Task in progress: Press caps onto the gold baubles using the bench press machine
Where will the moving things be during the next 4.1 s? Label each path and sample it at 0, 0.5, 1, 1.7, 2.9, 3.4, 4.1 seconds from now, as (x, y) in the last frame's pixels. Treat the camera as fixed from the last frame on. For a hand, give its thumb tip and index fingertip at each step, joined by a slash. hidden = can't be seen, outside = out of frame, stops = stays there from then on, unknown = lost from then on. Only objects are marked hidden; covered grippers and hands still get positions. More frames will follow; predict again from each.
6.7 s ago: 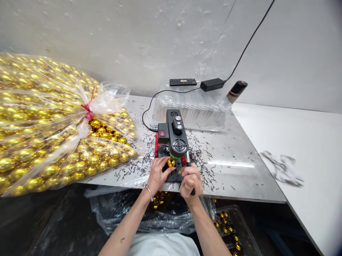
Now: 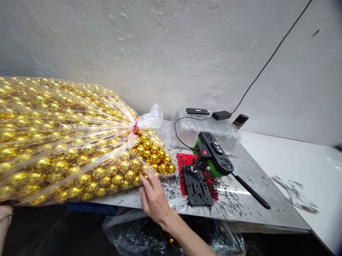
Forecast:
large clear bag of gold baubles: (75, 140) (84, 141) stops
gold bauble: hidden hidden (166, 168) (185, 187) outside hidden hidden
right hand: (144, 191)/(139, 176) (199, 250)/(192, 241) (213, 246)/(205, 236) (215, 245)/(206, 233) outside (289, 255)/(278, 248) (232, 198)/(248, 185)

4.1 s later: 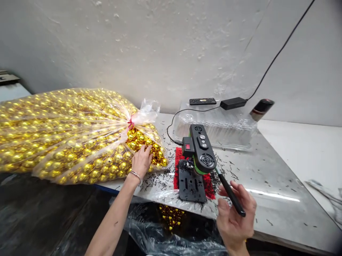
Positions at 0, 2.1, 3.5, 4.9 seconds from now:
black press lever handle: (232, 195) (214, 199) (228, 203) (219, 201)
gold bauble: hidden hidden (165, 164) (192, 180)
left hand: (154, 154)/(154, 147) (194, 184)/(192, 175) (166, 165)/(166, 159) (195, 183)/(192, 174)
right hand: (218, 199)/(236, 187) (210, 199)/(204, 201) (222, 189)/(217, 203) (215, 198)/(208, 202)

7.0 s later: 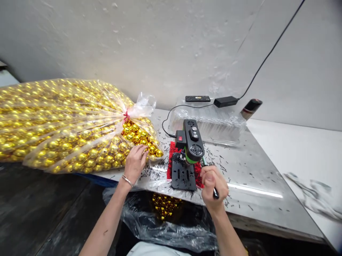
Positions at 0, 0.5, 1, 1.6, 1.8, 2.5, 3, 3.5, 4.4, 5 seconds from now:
black press lever handle: (212, 185) (211, 185) (210, 185) (211, 186) (211, 186) (201, 187) (213, 184) (211, 184) (220, 179) (212, 185)
gold bauble: hidden hidden (163, 166) (184, 170) (184, 170) (184, 171) (177, 206) hidden hidden hidden
left hand: (148, 152)/(150, 148) (156, 149)/(157, 142) (162, 163)/(166, 159) (185, 173)/(184, 166) (186, 173)/(185, 166) (186, 173)/(184, 166) (177, 212)/(181, 195) (148, 143)/(147, 136) (182, 171)/(180, 165) (186, 173)/(184, 166)
right hand: (208, 175)/(204, 187) (207, 175)/(202, 187) (207, 176)/(202, 188) (205, 176)/(200, 186) (206, 178)/(200, 186) (201, 184)/(195, 187) (209, 172)/(205, 185) (207, 174)/(202, 186) (213, 162)/(209, 177) (207, 176)/(202, 186)

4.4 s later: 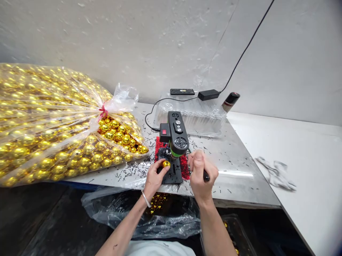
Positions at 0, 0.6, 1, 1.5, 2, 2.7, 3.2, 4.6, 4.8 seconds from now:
black press lever handle: (203, 171) (196, 178) (189, 180) (193, 180) (197, 176) (196, 177) (196, 178) (199, 177) (199, 176)
gold bauble: (166, 164) (171, 163) (171, 163) (171, 166) (172, 204) hidden hidden hidden hidden
gold bauble: hidden hidden hidden hidden hidden (151, 159) (168, 164) (170, 165) (164, 182)
left hand: (168, 166)/(166, 160) (172, 167)/(171, 161) (172, 168)/(171, 161) (172, 166)/(170, 160) (150, 160)/(148, 153) (148, 158)/(151, 154) (170, 167)/(168, 160) (170, 168)/(169, 161) (165, 186)/(164, 174)
right hand: (196, 156)/(192, 171) (191, 170)/(186, 180) (188, 177)/(182, 182) (191, 171)/(186, 180) (192, 164)/(188, 178) (192, 166)/(187, 180) (191, 167)/(187, 180) (193, 166)/(187, 177) (194, 163)/(189, 175)

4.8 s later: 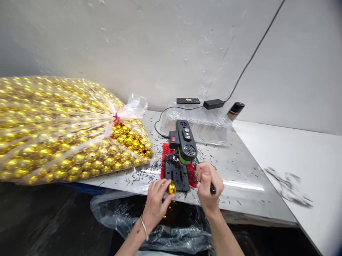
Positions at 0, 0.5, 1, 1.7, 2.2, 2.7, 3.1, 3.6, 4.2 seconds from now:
black press lever handle: (208, 182) (205, 183) (204, 183) (209, 181) (198, 187) (203, 184) (209, 181) (205, 184) (205, 183)
gold bauble: hidden hidden (148, 161) (175, 171) (178, 171) (179, 170) (173, 194) hidden hidden
left hand: (172, 192)/(172, 180) (139, 145)/(140, 139) (148, 160)/(148, 154) (177, 173)/(176, 166) (180, 174)/(178, 168) (181, 173)/(179, 167) (175, 198)/(176, 185) (149, 148)/(150, 144) (159, 163)/(158, 159)
right hand: (204, 168)/(199, 181) (201, 172)/(197, 184) (201, 173)/(196, 185) (203, 167)/(199, 181) (195, 183)/(190, 189) unknown

